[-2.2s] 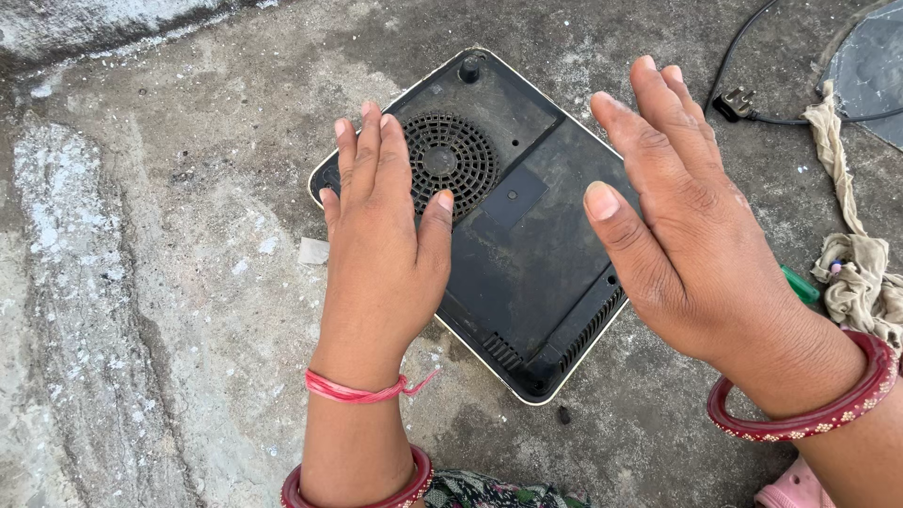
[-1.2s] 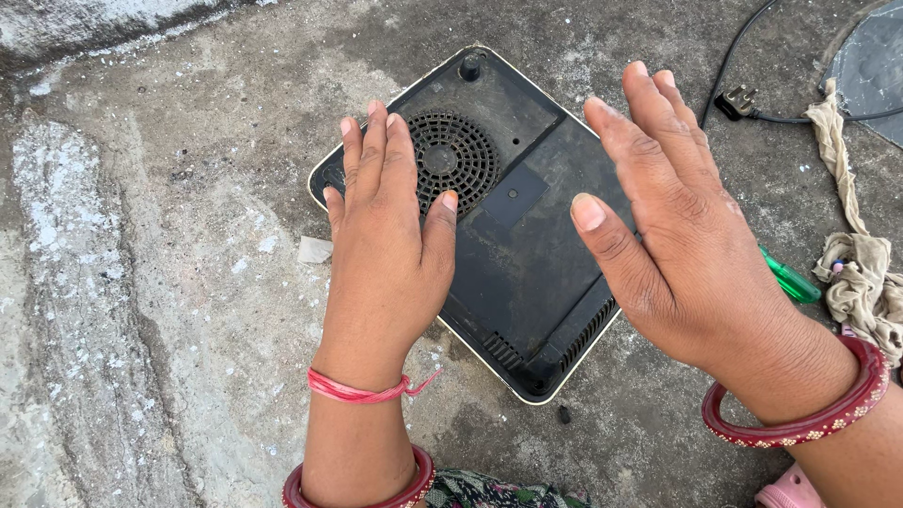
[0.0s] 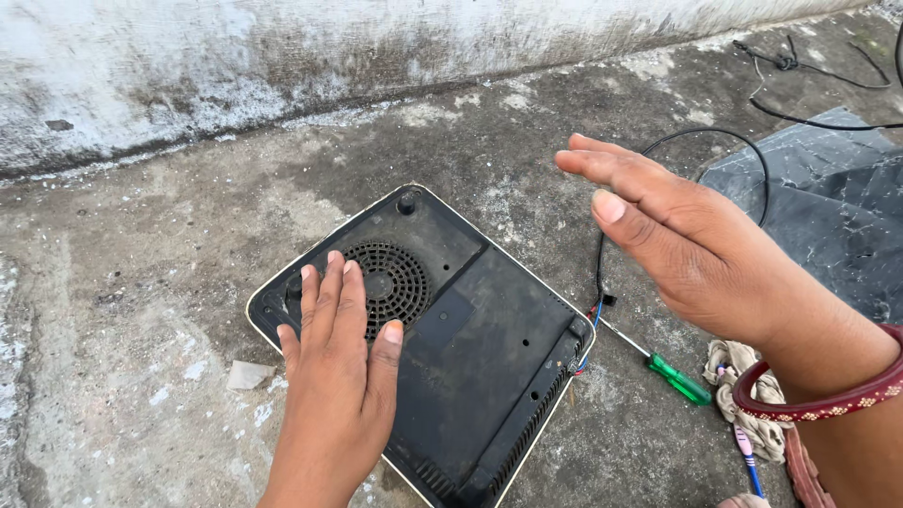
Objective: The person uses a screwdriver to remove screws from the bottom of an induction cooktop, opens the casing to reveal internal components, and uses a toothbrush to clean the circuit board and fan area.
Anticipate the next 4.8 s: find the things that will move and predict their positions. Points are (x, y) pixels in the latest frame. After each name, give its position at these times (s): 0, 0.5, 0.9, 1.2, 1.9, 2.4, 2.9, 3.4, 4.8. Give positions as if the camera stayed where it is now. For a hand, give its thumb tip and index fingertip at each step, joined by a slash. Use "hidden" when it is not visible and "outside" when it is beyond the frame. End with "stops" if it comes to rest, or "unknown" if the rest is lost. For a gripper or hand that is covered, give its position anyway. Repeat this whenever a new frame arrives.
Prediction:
left hand: (391, 324)/(348, 268) (411, 377)/(351, 300) outside outside unknown
right hand: (603, 206)/(566, 162) (431, 434)/(397, 351) unknown

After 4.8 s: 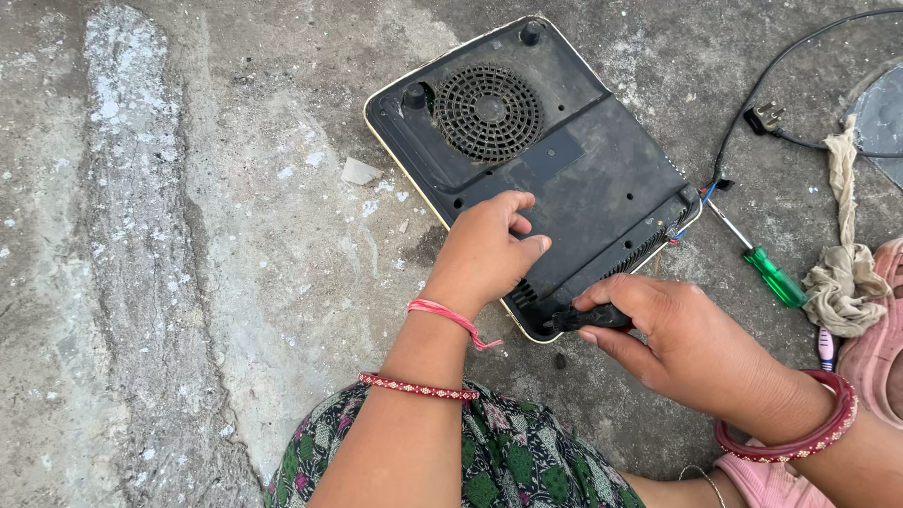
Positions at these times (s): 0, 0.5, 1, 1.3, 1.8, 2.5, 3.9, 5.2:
black-handled screwdriver: (590, 317) (587, 321) (576, 326) (568, 322) (573, 319) (578, 306) (558, 319) (561, 318)
right hand: (587, 340)/(586, 307) (582, 344)/(587, 312) (579, 351)/(578, 319) (580, 346)/(567, 314) (577, 341)/(576, 308) (561, 320)/(575, 292) (592, 337)/(569, 326) (602, 339)/(573, 317)

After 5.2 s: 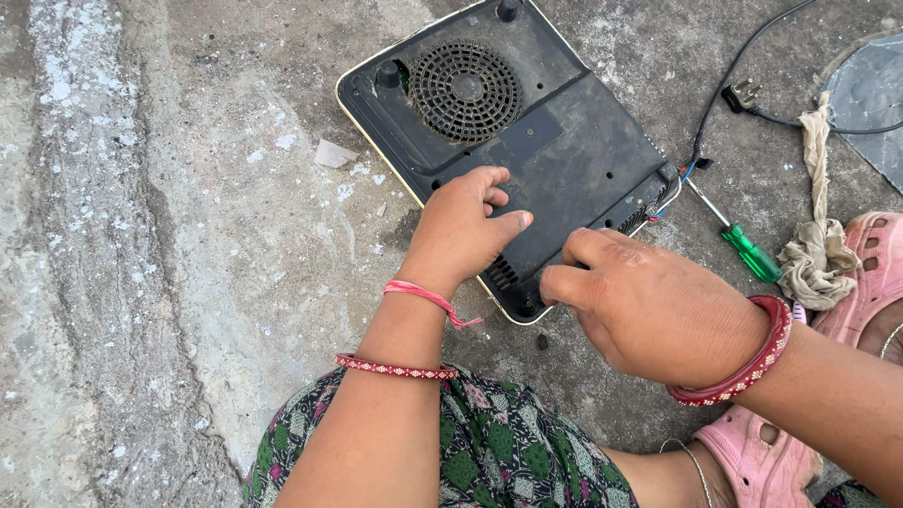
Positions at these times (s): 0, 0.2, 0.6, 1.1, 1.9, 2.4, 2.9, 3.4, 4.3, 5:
black-handled screwdriver: (542, 292) (553, 283) (553, 281) (550, 287) (543, 286) (544, 285) (556, 285) (558, 280) (555, 287) (558, 288)
left hand: (528, 220)/(504, 171) (528, 220)/(504, 171) (527, 221)/(503, 170) (527, 222)/(504, 171) (526, 222)/(503, 173) (548, 248)/(540, 193) (544, 230)/(535, 188) (541, 232)/(530, 188) stops
right hand: (583, 313)/(554, 292) (566, 310)/(594, 263) (589, 314)/(563, 303) (583, 304)/(558, 294) (546, 314)/(542, 244) (548, 311)/(549, 232) (605, 285)/(573, 278) (569, 289)/(597, 262) (594, 294)/(575, 286) (603, 304)/(590, 301)

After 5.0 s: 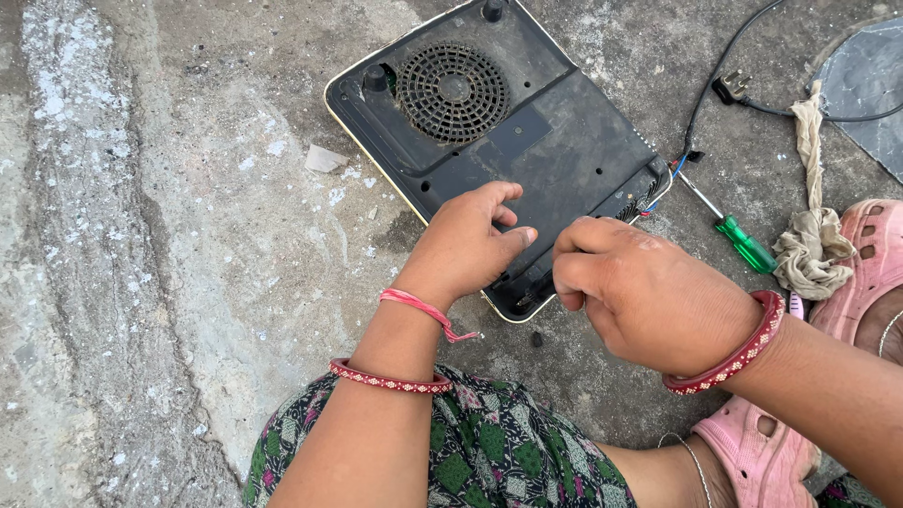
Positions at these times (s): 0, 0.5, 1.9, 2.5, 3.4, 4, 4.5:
black induction cooktop: (499, 152) (499, 152) (499, 152) (499, 152) (448, 124) stops
black-handled screwdriver: (543, 289) (536, 290) (718, 108) (707, 76) (577, 157) (623, 204) (602, 208)
left hand: (530, 238)/(514, 189) (530, 238)/(511, 187) (591, 206)/(600, 168) (539, 161)/(516, 109) (449, 81)/(393, 65) (539, 208)/(503, 119) (541, 222)/(507, 126)
right hand: (589, 303)/(575, 301) (583, 297)/(546, 280) (727, 112)/(724, 93) (722, 66)/(725, 69) (595, 174)/(600, 169) (634, 214)/(629, 195) (599, 222)/(610, 199)

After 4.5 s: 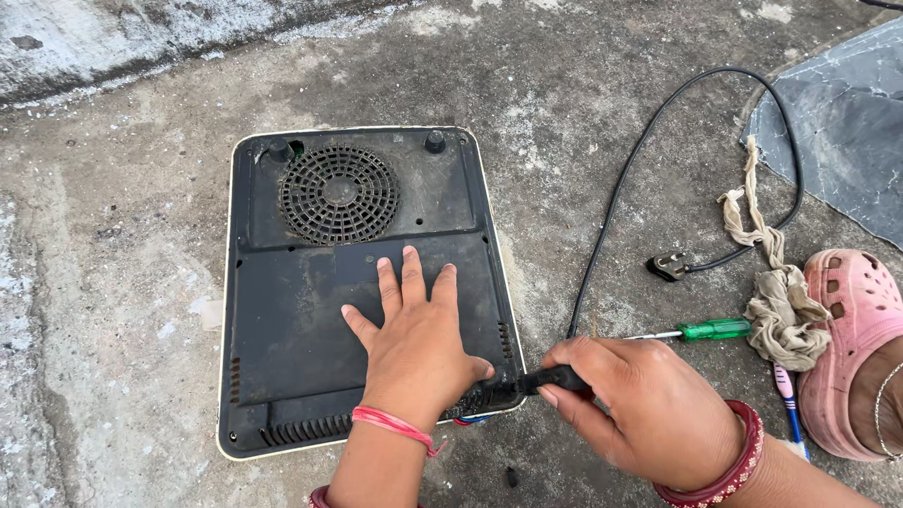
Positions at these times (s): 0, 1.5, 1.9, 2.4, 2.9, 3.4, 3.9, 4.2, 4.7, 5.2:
black-handled screwdriver: (550, 381) hidden (521, 386) (535, 378) (536, 375) (538, 380) (529, 394) (540, 378) (544, 380) (545, 362)
right hand: (548, 399)/(558, 368) (542, 427)/(523, 379) (576, 409)/(557, 391) (549, 391)/(592, 369) (545, 388)/(583, 361) (532, 406)/(514, 322) (534, 433)/(496, 385) (553, 384)/(563, 355) (557, 380)/(581, 359) (543, 382)/(583, 350)

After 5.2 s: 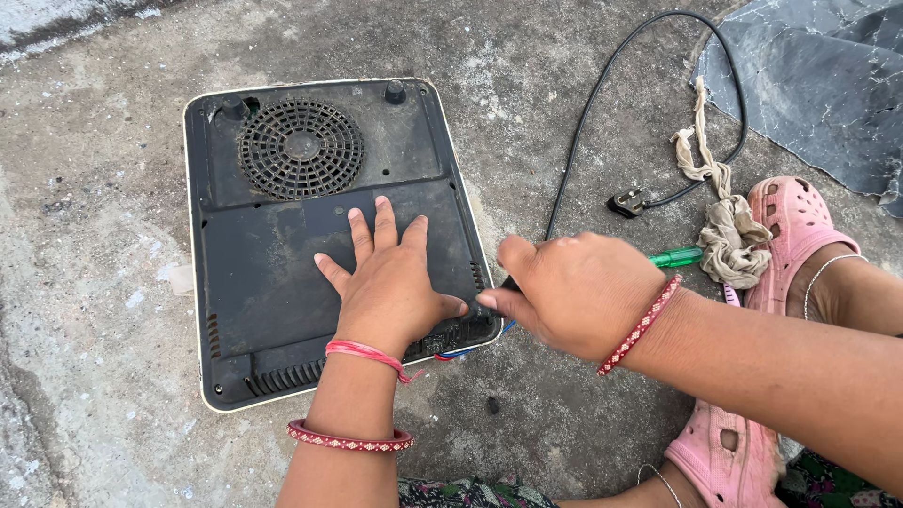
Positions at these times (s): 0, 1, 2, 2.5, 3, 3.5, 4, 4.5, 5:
black induction cooktop: (339, 238) (339, 238) (339, 238) (339, 238) (339, 238) (339, 238) (339, 238) (339, 232) (280, 151)
black-handled screwdriver: (508, 289) (525, 242) (519, 289) (515, 291) (506, 302) (538, 205) (500, 179) (462, 159) (479, 107)
left hand: (465, 323)/(417, 221) (510, 299)/(506, 271) (486, 287)/(480, 219) (484, 288)/(480, 219) (488, 292)/(480, 223) (469, 264)/(452, 199) (270, 225)/(178, 222) (242, 202)/(174, 232) (102, 157)/(96, 157)
right hand: (507, 307)/(541, 275) (511, 247)/(512, 195) (499, 295)/(521, 276) (497, 296)/(521, 279) (523, 313)/(512, 295) (539, 214)/(528, 174) (486, 201)/(481, 187) (424, 173)/(453, 153) (430, 120)/(457, 77)

